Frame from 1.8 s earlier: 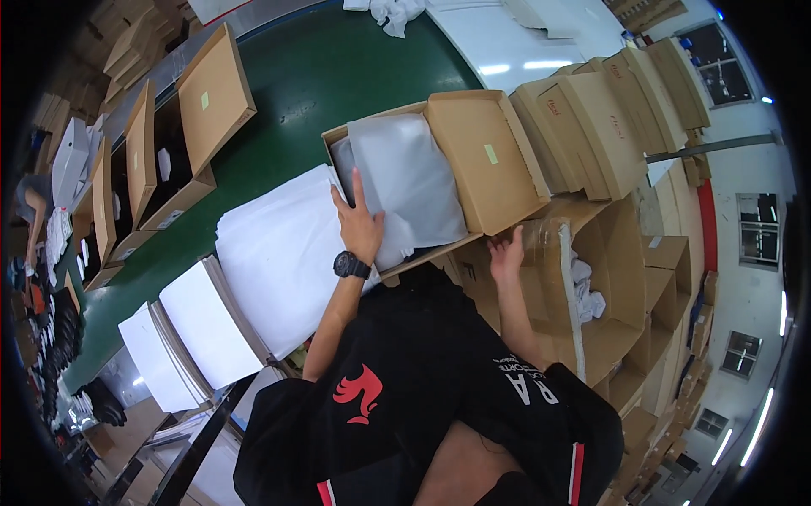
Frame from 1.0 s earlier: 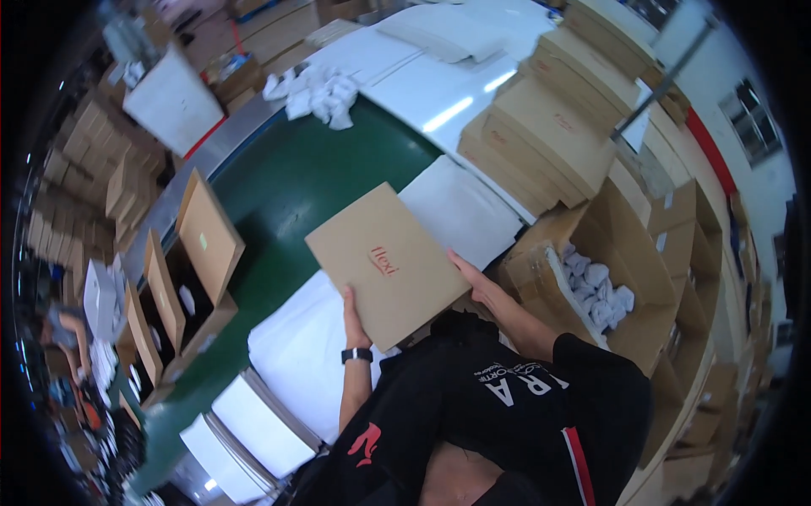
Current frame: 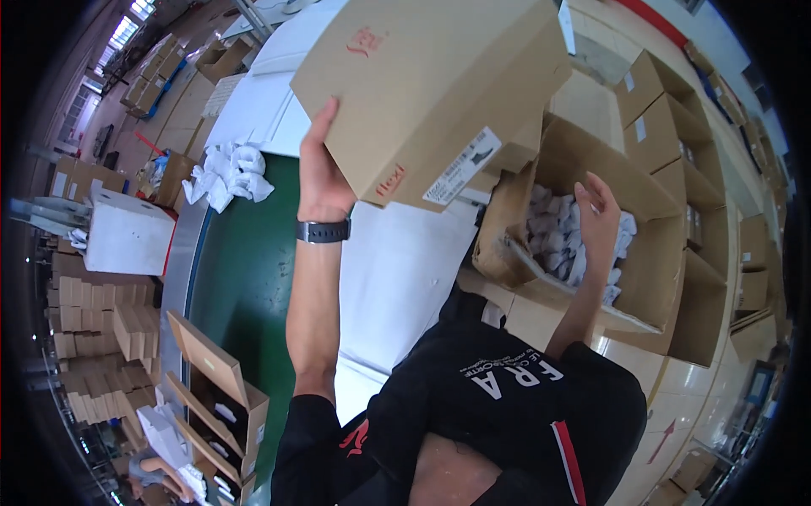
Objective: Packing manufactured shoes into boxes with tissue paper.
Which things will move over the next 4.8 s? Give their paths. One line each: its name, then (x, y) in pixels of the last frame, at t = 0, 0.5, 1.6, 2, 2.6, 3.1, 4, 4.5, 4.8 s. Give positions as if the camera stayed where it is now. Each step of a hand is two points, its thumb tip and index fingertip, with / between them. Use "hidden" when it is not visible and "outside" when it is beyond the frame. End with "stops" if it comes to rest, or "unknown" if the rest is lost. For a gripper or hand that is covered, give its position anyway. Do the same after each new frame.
brown flexi shoebox: (424, 95) (404, 110) (437, 92) (409, 137) (466, 10) outside outside outside outside
brown flexi shoebox: (513, 145) (498, 123) (440, 144) (444, 180) (480, 64) outside stops
left hand: (332, 102)/(357, 93) (303, 111)/(334, 105) (372, 91)/(368, 93) (346, 170)/(359, 158) (350, 34)/(353, 26) outside outside outside outside
right hand: (580, 183)/(589, 172) (500, 139)/(512, 133) (464, 169)/(431, 163) (474, 194)/(438, 184) (517, 50)/(497, 49) (528, 0)/outside (495, 172)/(515, 145) (513, 223)/(521, 206) (523, 143)/(531, 120)

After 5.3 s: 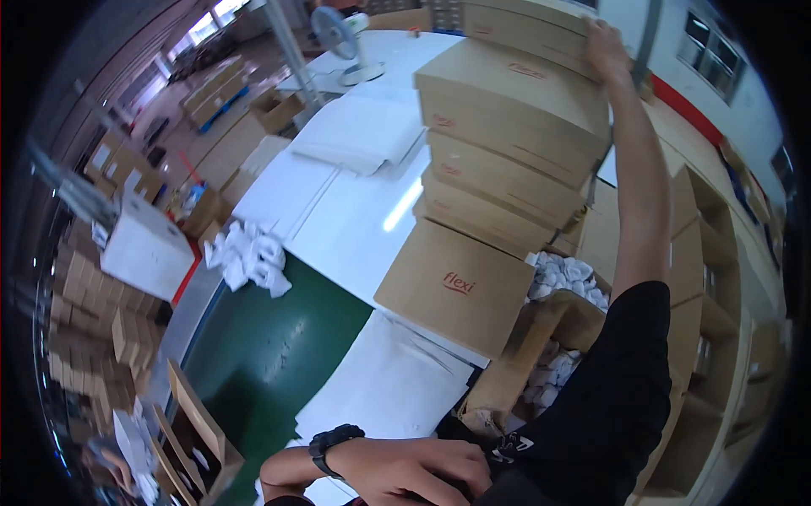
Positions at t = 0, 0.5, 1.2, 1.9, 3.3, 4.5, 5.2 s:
brown flexi shoebox: (532, 32) (525, 48) (525, 48) (525, 48) (525, 48) (525, 48) hidden
brown flexi shoebox: (200, 436) (200, 436) (211, 435) (265, 386) (336, 418) (325, 434) (300, 431)
black ankle boot: hidden hidden hidden (220, 480) (295, 489) (219, 460) (313, 447)
black ankle boot: hidden hidden hidden (251, 394) (318, 449) (235, 377) (363, 403)
left hand: outside outside outside outside (362, 487)/(352, 483) (353, 491)/(341, 494) (280, 505)/outside
right hand: (599, 42)/(594, 20) (483, 124)/(472, 89) (225, 455)/(236, 438) (273, 366)/(275, 365) (316, 471)/(326, 448) (306, 414)/(289, 381) unknown

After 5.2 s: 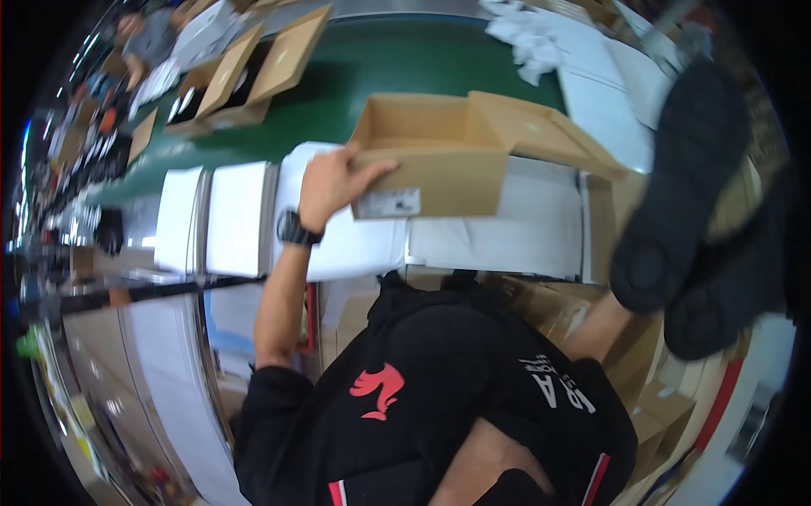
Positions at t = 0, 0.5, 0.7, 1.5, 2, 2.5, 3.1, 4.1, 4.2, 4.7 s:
brown flexi shoebox: (463, 152) (399, 79) (419, 88) (437, 180) (442, 187) stops
black ankle boot: (542, 170) (561, 221) (543, 221) (551, 242) (551, 242) (551, 242) (551, 242) hidden hidden hidden
black ankle boot: (602, 196) (593, 255) (578, 218) (566, 264) stops
long translucent tissue sheet: (182, 400) (182, 400) (182, 400) (182, 400) (200, 413) (172, 402) (233, 332) (458, 193) (449, 193) (423, 201)
left hand: (392, 171)/(353, 177) (316, 95)/(266, 110) (315, 167)/(273, 177) (325, 282)/(317, 269) (165, 318)/(156, 322) (168, 363)/(158, 356) (257, 362)/(221, 363) (355, 139)/(332, 127) (355, 142)/(330, 129) (386, 242)/(396, 174)

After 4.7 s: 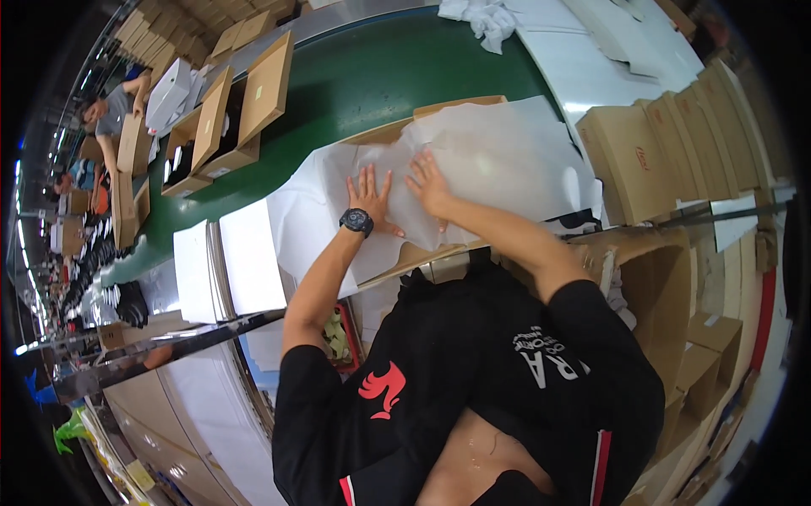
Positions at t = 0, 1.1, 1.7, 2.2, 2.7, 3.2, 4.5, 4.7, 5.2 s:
brown flexi shoebox: (424, 190) (411, 194) (448, 182) stops
black ankle boot: hidden (578, 173) (590, 108) (368, 190) (364, 184) (379, 172) stops
crumpled white paper wad: hidden hidden hidden hidden hidden hidden (463, 93) (441, 147) (395, 212)
left hand: (401, 239)/(392, 172) (379, 277)/(389, 263) (542, 166)/(487, 91) (302, 183)/(300, 176) (345, 202)/(334, 187) (308, 182)/(313, 166) (391, 92)/(422, 83) (426, 136)/(416, 116) (368, 216)/(384, 192)
right hand: (447, 227)/(408, 178) (551, 183)/(555, 164) (666, 154)/(610, 113) (378, 185)/(380, 184) (365, 185)/(366, 192) (414, 205)/(414, 190) (519, 88)/(507, 73) (477, 143)/(476, 119) (401, 219)/(407, 191)

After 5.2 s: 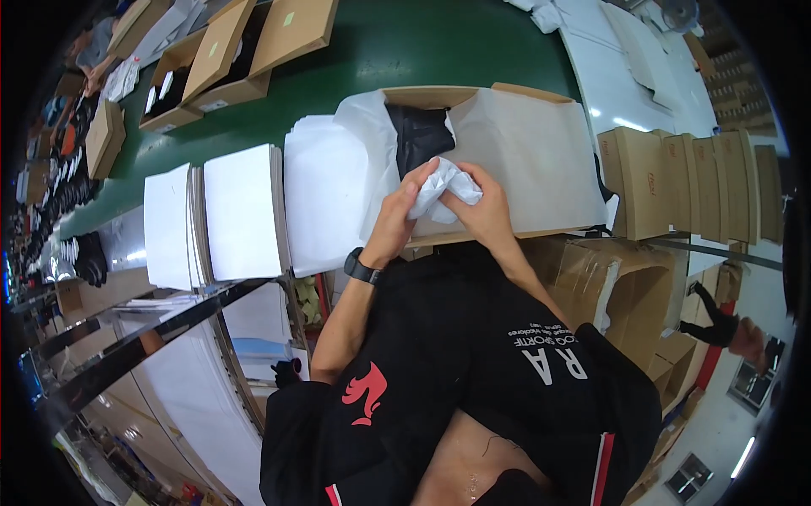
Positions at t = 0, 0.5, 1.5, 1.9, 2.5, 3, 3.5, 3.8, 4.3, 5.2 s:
crumpled white paper wad: (444, 187) (440, 207) hidden hidden hidden hidden hidden hidden hidden hidden
crumpled white paper wad: hidden hidden hidden hidden (545, 17) (534, 16) (495, 142) (451, 228) (489, 232) (532, 274)
white card sheet: (242, 213) (242, 213) (242, 213) (242, 213) (242, 213) (242, 213) (242, 213) (242, 213) (242, 213) (263, 187)
left hand: (421, 188)/(437, 163) (399, 221)/(387, 187) (484, 141)/(488, 126) (462, 159)/(461, 131) (424, 215)/(425, 193) (373, 187)/(361, 166) (485, 153)/(470, 115) (441, 232)/(443, 190) (373, 225)/(367, 177) (226, 199)/(228, 202)
right hand: (446, 195)/(456, 166) (448, 227)/(444, 204) (413, 252)/(412, 236) (451, 225)/(462, 212) (542, 29)/(555, 30) (550, 27)/(560, 23) (499, 146)/(496, 122) (466, 232)/(464, 218) (485, 236)/(484, 215) (537, 287)/(529, 258)

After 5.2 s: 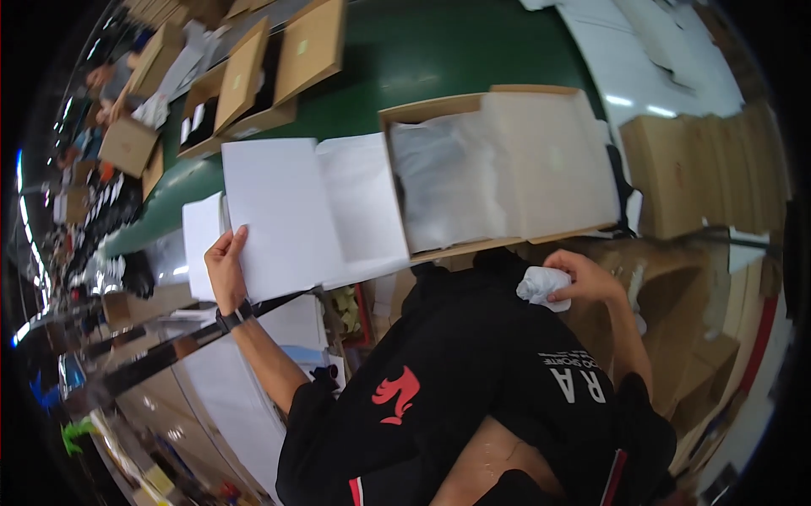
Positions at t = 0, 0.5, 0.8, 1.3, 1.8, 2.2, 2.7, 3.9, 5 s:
brown flexi shoebox: (494, 171) (494, 171) (494, 171) (494, 171) (500, 170) (493, 146) (501, 149) (510, 172) (510, 172)
black ankle boot: (622, 187) (622, 187) (622, 187) (622, 187) (622, 187) (616, 196) (667, 238) (494, 196) hidden
crumpled white paper wad: (545, 287) (544, 182) (475, 127) (461, 123) (475, 128) (473, 112) (465, 113) (476, 126) hidden
white card sheet: (279, 215) (450, 182) (461, 186) (457, 181) (465, 189) (467, 173) (465, 177) (458, 215) hidden
left hand: (248, 226)/(252, 228) (419, 186)/(419, 192) (432, 190)/(427, 194) (431, 195)/(419, 177) (466, 157)/(461, 128) (462, 129)/(468, 87) (459, 127)/(446, 82) (477, 164)/(476, 133) (383, 197)/(371, 177)
right hand: (550, 301)/(543, 270) (553, 203)/(543, 166) (481, 144)/(475, 112) (469, 120)/(465, 113) (624, 232)/(646, 235) (600, 209)/(616, 215) (641, 251)/(655, 253) (527, 206)/(534, 171) (494, 188)/(489, 154)

